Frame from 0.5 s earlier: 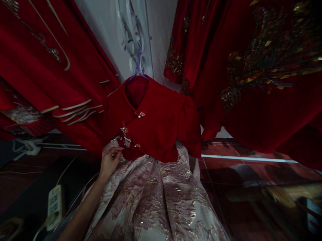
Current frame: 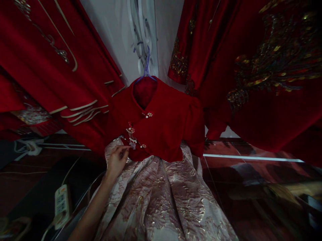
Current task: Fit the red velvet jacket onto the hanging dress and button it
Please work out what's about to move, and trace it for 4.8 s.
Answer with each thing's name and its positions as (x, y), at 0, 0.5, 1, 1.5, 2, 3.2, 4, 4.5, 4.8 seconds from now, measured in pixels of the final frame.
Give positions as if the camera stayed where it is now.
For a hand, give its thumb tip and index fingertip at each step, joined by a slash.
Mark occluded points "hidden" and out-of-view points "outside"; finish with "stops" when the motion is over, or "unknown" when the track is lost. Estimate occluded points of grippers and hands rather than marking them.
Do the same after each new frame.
red velvet jacket: (157, 123) (155, 122) (152, 122) (150, 121) (148, 123) (142, 127) (136, 127) (135, 100) (138, 94)
left hand: (128, 150)/(130, 147) (139, 148)/(141, 143) (142, 146)/(143, 144) (140, 146)/(141, 145) (130, 131)/(133, 129) (146, 117)/(149, 113) (142, 113)/(145, 111) (109, 102)/(101, 86) unknown

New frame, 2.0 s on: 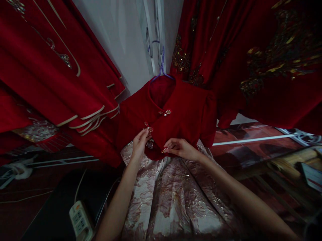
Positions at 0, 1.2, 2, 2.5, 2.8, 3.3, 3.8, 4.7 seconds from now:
red velvet jacket: (169, 120) (173, 123) (168, 124) (164, 99) (167, 93) (134, 158) (126, 159) (126, 159)
pale pink brocade dress: (171, 191) (171, 191) (171, 191) (171, 191) (171, 191) (171, 191) (175, 167) (176, 177)
left hand: (148, 131)/(149, 130) (167, 115)/(168, 110) (163, 111)/(163, 110) (123, 105)/(115, 89) unknown
right hand: (166, 151)/(164, 149) (184, 154)/(182, 153) (177, 127)/(176, 122) (174, 111)/(192, 97) (199, 87)/(205, 85) (209, 115)/(202, 135) (205, 92)/(207, 89) (210, 125)/(208, 128)

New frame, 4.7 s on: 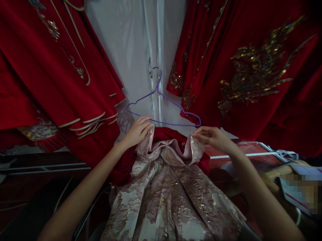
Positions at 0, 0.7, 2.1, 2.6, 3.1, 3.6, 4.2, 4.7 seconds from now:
red velvet jacket: (126, 164) (126, 164) (126, 164) (126, 164) (126, 164) (126, 164) (122, 161) (119, 139)
pale pink brocade dress: (166, 187) (168, 185) (166, 179) (165, 177) (163, 178) (166, 177) (163, 181) (165, 173)
left hand: (152, 127)/(154, 127) (165, 128)/(166, 130) (120, 111)/(123, 112) (115, 118)/(118, 117) (115, 118)/(117, 117) (133, 111)/(134, 108) (125, 151)/(125, 145) (120, 109)/(122, 111)
right hand: (194, 135)/(193, 137) (212, 115)/(211, 116) (186, 104)/(189, 106) stops

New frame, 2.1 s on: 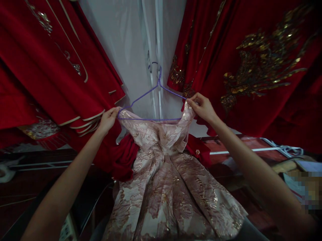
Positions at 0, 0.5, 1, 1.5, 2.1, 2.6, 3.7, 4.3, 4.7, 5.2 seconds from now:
red velvet jacket: (123, 159) (123, 159) (123, 159) (123, 159) (123, 159) (119, 137) (140, 129) (142, 128) (148, 121) (163, 112)
pale pink brocade dress: (167, 177) (166, 175) (164, 176) (166, 176) (164, 179) (166, 172) (169, 174) (167, 169) stops
left hand: (120, 108)/(123, 109) (114, 116)/(117, 115) (114, 116)/(116, 115) (132, 108)/(133, 105) (126, 149)/(126, 142) (119, 106)/(121, 108) (144, 104)/(144, 105) (140, 110)/(141, 112) (141, 110)/(140, 112) (145, 111)/(143, 112)
right hand: (188, 100)/(191, 102) (188, 100)/(191, 102) (188, 100)/(190, 102) (188, 100)/(190, 102) (187, 101)/(189, 103) (187, 100)/(189, 104) (188, 96)/(194, 104) (166, 108)/(170, 110) (171, 106)/(173, 101) (216, 99)/(213, 92)

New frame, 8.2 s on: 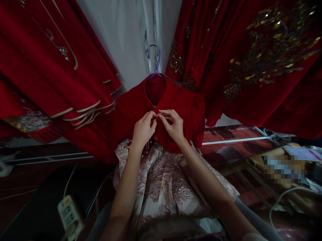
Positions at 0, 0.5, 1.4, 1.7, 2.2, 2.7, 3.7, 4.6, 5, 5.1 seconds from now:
left hand: (156, 121)/(158, 118) (158, 120)/(159, 120) (153, 114)/(164, 116) (156, 133)/(158, 129) (147, 137)/(148, 136) (144, 130)/(138, 126) (143, 129)/(142, 127) (144, 145)/(147, 137) (150, 140)/(150, 137) (150, 140)/(150, 137)
right hand: (162, 117)/(159, 112) (161, 118)/(159, 110) (171, 131)/(169, 118) (167, 136)/(164, 131) (149, 142)/(151, 135) (146, 128)/(147, 125) (147, 126)/(145, 123) (158, 143)/(159, 141) (160, 140)/(161, 137) (160, 139)/(161, 136)

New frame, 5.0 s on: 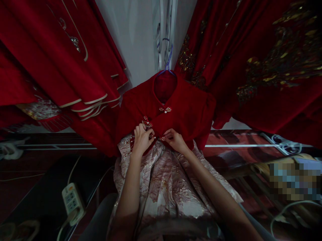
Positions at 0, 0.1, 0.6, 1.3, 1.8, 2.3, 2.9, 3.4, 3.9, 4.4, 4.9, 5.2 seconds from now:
left hand: (154, 137)/(154, 134) (154, 137)/(155, 134) (154, 139)/(156, 138) (156, 139)/(156, 137) (155, 138)/(156, 137) (150, 140)/(152, 137) (155, 139)/(154, 137) (155, 139)/(153, 137) (156, 140)/(153, 139) stops
right hand: (164, 138)/(165, 135) (164, 137)/(165, 134) (160, 136)/(162, 134) (159, 136)/(158, 135) (159, 137)/(158, 137) (166, 133)/(165, 133) (158, 138)/(159, 136) (157, 139)/(158, 137) stops

